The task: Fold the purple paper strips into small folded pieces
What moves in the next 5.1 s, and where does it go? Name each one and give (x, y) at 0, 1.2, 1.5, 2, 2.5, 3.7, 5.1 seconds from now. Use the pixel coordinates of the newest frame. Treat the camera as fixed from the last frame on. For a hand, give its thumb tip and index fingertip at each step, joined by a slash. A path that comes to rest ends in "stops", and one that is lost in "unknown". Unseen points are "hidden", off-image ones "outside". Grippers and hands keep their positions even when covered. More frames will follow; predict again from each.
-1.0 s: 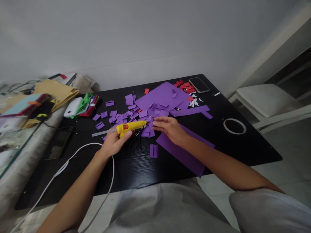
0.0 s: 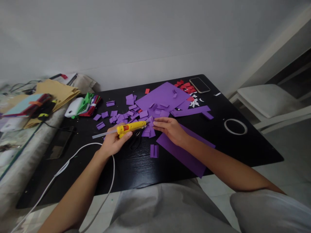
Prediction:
yellow hot glue gun: (130, 127) (118, 111) stops
small purple paper piece: (151, 120) (148, 129) (148, 130) (147, 131) (148, 132) (144, 128) (146, 131)
left hand: (131, 132)/(131, 133) (141, 124)/(141, 126) (147, 131)/(145, 133) (147, 131)/(143, 133) (148, 132)/(145, 133) (143, 128)/(142, 131) (147, 131)/(143, 134)
right hand: (154, 123)/(155, 120) (149, 132)/(151, 128) (148, 135)/(152, 126) (149, 133)/(150, 126) (147, 133)/(149, 130) (167, 108)/(157, 127) (150, 130)/(153, 132)

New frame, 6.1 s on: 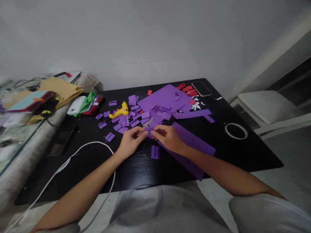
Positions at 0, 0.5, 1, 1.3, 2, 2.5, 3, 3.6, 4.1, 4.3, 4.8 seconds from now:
small purple paper piece: (150, 133) (150, 134) (149, 134) (149, 134) (148, 134) (148, 131) (144, 129) (149, 145) hidden hidden hidden
left hand: (150, 132)/(147, 134) (151, 134)/(147, 136) (151, 134)/(147, 136) (151, 134)/(147, 136) (148, 132)/(146, 134) (148, 132)/(144, 133) (143, 130)/(141, 131) (149, 139)/(150, 142) (161, 146)/(166, 143) (160, 145)/(165, 142) (159, 143)/(159, 142)
right hand: (151, 133)/(152, 135) (150, 133)/(152, 136) (150, 133)/(152, 136) (150, 133)/(153, 136) (149, 136)/(151, 136) (152, 131)/(152, 131) (152, 131)/(154, 131) (172, 145)/(165, 160) (168, 137)/(163, 159) (167, 135)/(162, 157) (161, 135)/(159, 153)

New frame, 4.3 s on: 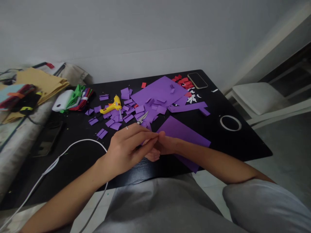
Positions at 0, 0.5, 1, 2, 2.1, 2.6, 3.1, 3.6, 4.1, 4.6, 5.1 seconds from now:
left hand: (154, 141)/(159, 137) (153, 138)/(153, 137) (152, 138)/(153, 136) (152, 138)/(154, 137) (152, 138)/(154, 137) (152, 137)/(153, 137) (133, 121)/(129, 126) (126, 116)/(127, 116) (127, 116)/(124, 120) (141, 135)/(140, 132) (144, 142)/(144, 133)
right hand: (162, 130)/(157, 152) (155, 130)/(153, 148) (156, 130)/(152, 147) (155, 129)/(148, 146) (153, 128)/(147, 146) (161, 125)/(152, 144) (180, 132)/(163, 157) (174, 148)/(166, 158) (156, 166)/(156, 161) (152, 121)/(157, 124) (152, 114)/(154, 120)

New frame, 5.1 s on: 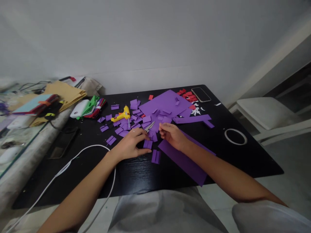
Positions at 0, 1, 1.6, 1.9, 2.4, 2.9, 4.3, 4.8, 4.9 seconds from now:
small purple paper piece: (148, 144) (150, 140) stops
left hand: (150, 151)/(150, 141) (150, 139)/(149, 138) stops
right hand: (159, 125)/(161, 130) (149, 141)/(152, 144) (148, 142)/(150, 143) (149, 142)/(152, 143) (150, 140)/(151, 140) (151, 138)/(151, 137) (150, 137)/(152, 138) stops

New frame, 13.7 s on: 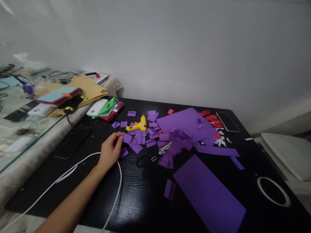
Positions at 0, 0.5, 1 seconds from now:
left hand: (123, 137)/(125, 135) (124, 136)/(123, 139) (136, 142)/(140, 135)

